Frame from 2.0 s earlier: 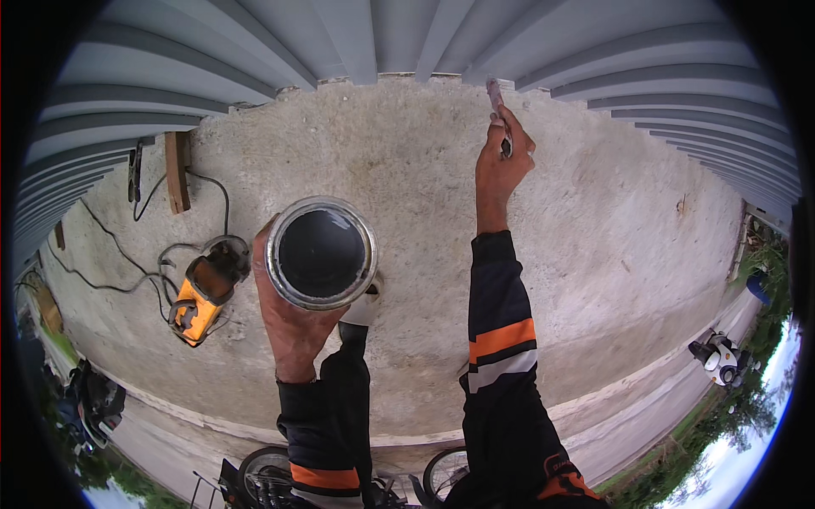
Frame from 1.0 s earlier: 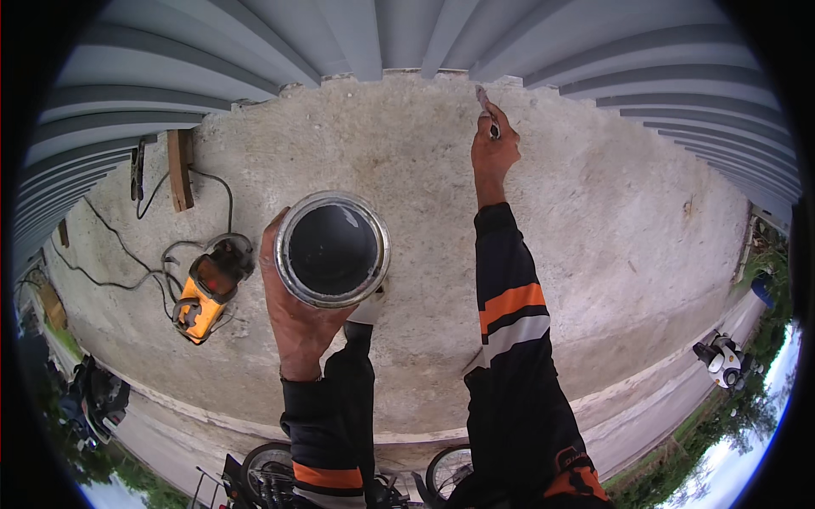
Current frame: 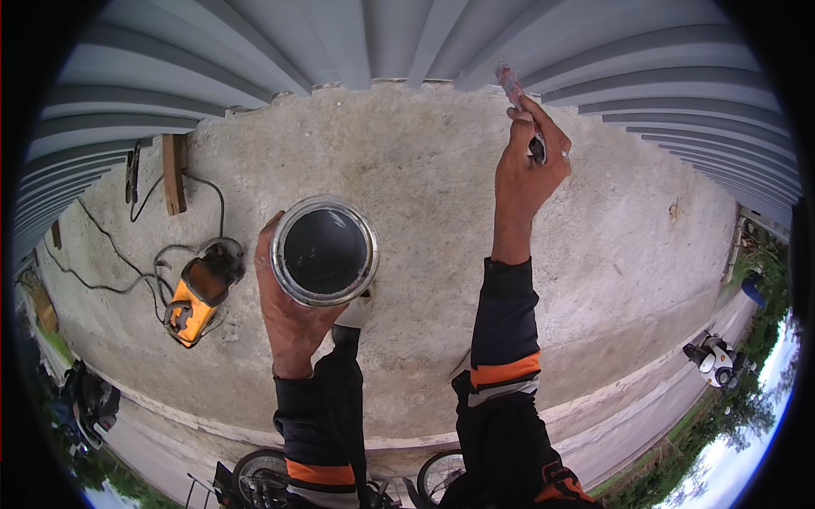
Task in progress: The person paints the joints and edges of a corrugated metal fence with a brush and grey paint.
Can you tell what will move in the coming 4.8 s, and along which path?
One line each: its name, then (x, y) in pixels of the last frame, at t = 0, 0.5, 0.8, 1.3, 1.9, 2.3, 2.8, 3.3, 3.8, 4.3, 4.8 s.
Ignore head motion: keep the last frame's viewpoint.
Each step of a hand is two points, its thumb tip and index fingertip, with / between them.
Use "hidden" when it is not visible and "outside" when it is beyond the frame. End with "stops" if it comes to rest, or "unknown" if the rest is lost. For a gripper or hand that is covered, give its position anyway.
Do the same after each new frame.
open can of grey paint: (323, 251) (319, 251) (309, 253) (300, 257) (275, 387) (245, 464) outside hidden hidden hidden hidden
small paintbrush: (522, 108) (533, 98) (568, 116) (447, 207) (434, 369) (333, 474) hidden hidden hidden hidden hidden
left hand: (362, 290)/(279, 219) (357, 289)/(278, 221) (348, 290)/(269, 223) (340, 288)/(257, 226) (306, 409)/(234, 352) (273, 477)/(205, 446) outside unknown
right hand: (520, 112)/(521, 97) (538, 103)/(534, 87) (568, 141)/(572, 114) (460, 217)/(454, 205) (444, 392)/(446, 366) outside/(372, 475) unknown

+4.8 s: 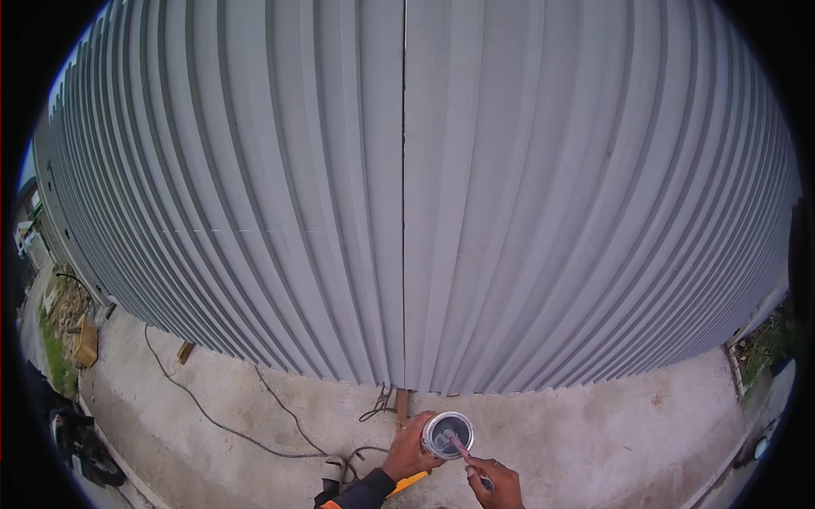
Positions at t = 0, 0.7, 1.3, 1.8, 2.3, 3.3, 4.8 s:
open can of grey paint: (447, 435) (372, 397) (427, 422) (398, 432) (392, 451) (332, 440) (334, 434)
small paintbrush: (467, 458) (391, 426) (453, 451) (413, 459) (444, 439) (437, 407) (441, 399)
left hand: (447, 457)/(434, 415) (373, 422)/(361, 378) (425, 449)/(415, 401) (394, 454)/(385, 404) (405, 468)/(388, 438) (348, 450)/(326, 436) (348, 446)/(326, 430)
right hand: (471, 472)/(468, 460) (395, 442)/(386, 422) (449, 470)/(447, 451) (414, 472)/(410, 455) (440, 454)/(440, 444) (432, 415)/(434, 405) (437, 404)/(439, 395)

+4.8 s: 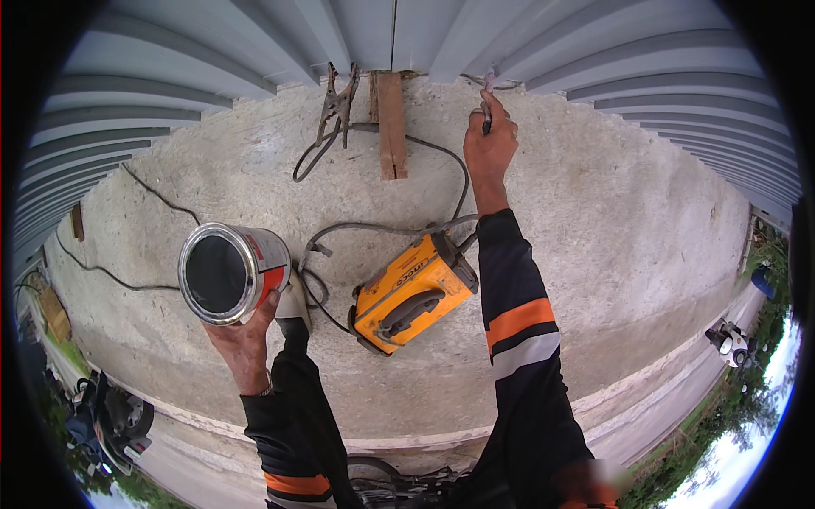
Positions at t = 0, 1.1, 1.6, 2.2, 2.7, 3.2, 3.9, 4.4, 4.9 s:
small paintbrush: (488, 99) (514, 79) (534, 74) (550, 73) (583, 51) (594, 66) (530, 82) (501, 114) (495, 87)
right hand: (478, 112)/(483, 90) (500, 96)/(504, 70) (519, 91)/(523, 64) (542, 89)/(542, 58) (572, 73)/(569, 40) (578, 81)/(583, 48) (530, 92)/(527, 71) (496, 122)/(500, 100) (487, 94)/(492, 76)

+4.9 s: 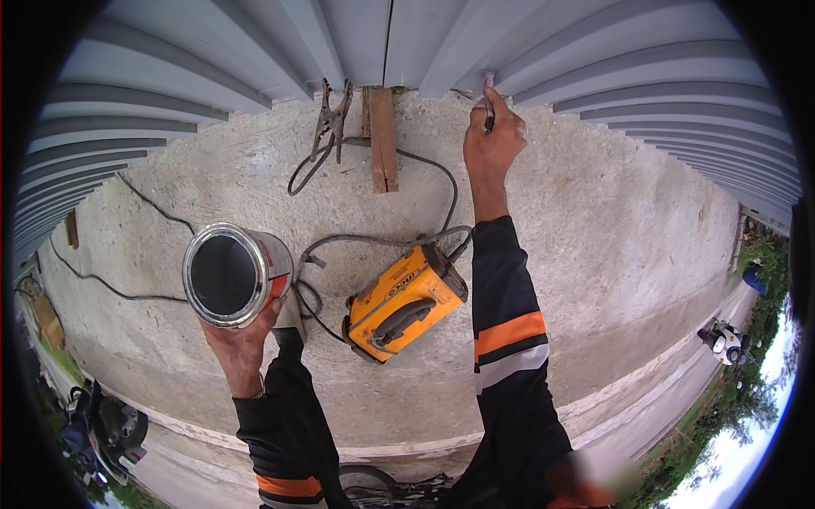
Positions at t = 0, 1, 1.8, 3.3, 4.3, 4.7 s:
open can of grey paint: (234, 274) (235, 275) (231, 274) (216, 269) stops
small paintbrush: (489, 101) (525, 83) (423, 138) (417, 112) (420, 106) (425, 105)
left hand: (280, 299)/(224, 267) (281, 301)/(226, 266) (275, 304)/(222, 268) (258, 298)/(212, 264) unknown
right hand: (482, 108)/(487, 90) (519, 84)/(521, 69) (414, 152)/(417, 131) (412, 125)/(413, 105) (411, 118)/(412, 101) (417, 118)/(419, 98)

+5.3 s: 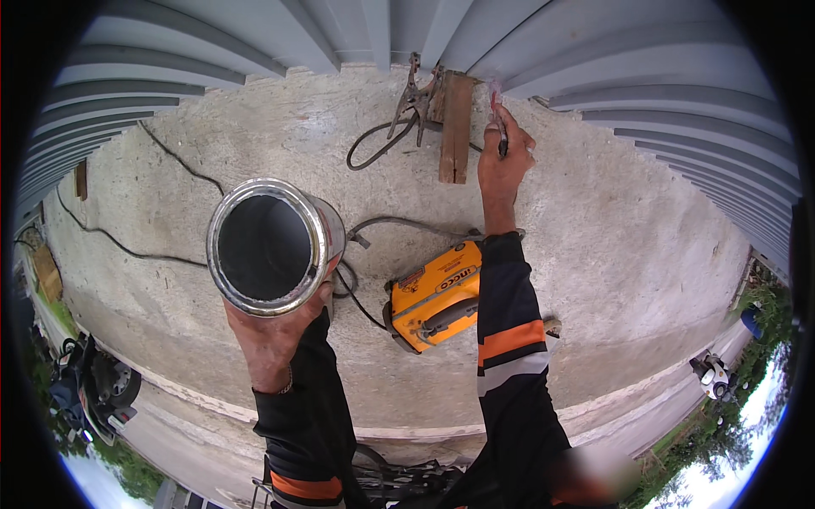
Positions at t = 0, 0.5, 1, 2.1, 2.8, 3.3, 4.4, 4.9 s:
open can of grey paint: (271, 246) (273, 246) (278, 244) (275, 261) (262, 265) (175, 359) outside outside
small paintbrush: (499, 118) (506, 119) (512, 121) (504, 182) (280, 379) (187, 473) outside hidden
left hand: (330, 288)/(269, 239) (332, 289)/(267, 237) (338, 290)/(276, 236) (326, 308)/(243, 241) (294, 294)/(218, 236) (228, 386)/(119, 311) unknown
right hand: (491, 126)/(496, 104) (496, 129)/(502, 106) (504, 128)/(508, 108) (505, 198)/(509, 170) (294, 441)/(299, 395) (217, 487)/(162, 466) outside unknown

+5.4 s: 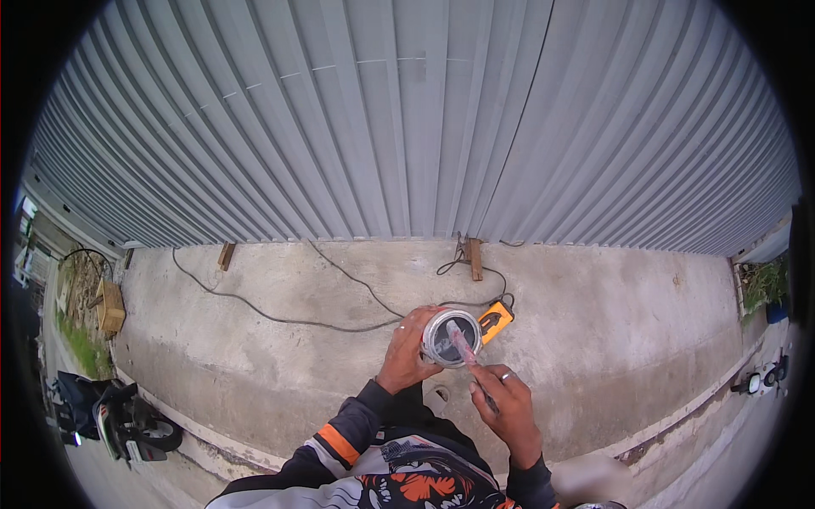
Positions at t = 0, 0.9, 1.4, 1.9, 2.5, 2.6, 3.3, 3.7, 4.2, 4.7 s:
open can of grey paint: (450, 337) (426, 324) (401, 279) (367, 271) (371, 270) (372, 269) (380, 266) (383, 265) stops
small paintbrush: (471, 363) (442, 348) (443, 280) (442, 253) (442, 241) stops
left hand: (445, 361)/(440, 312) (427, 347)/(411, 297) (410, 296)/(391, 264) (382, 283)/(363, 269) (385, 284)/(362, 267) (386, 284)/(363, 266) (393, 279)/(374, 263) stops
right hand: (473, 389)/(472, 365) (446, 373)/(440, 352) (431, 299)/(433, 285) (437, 261)/(439, 250) (439, 248)/(439, 239) stops

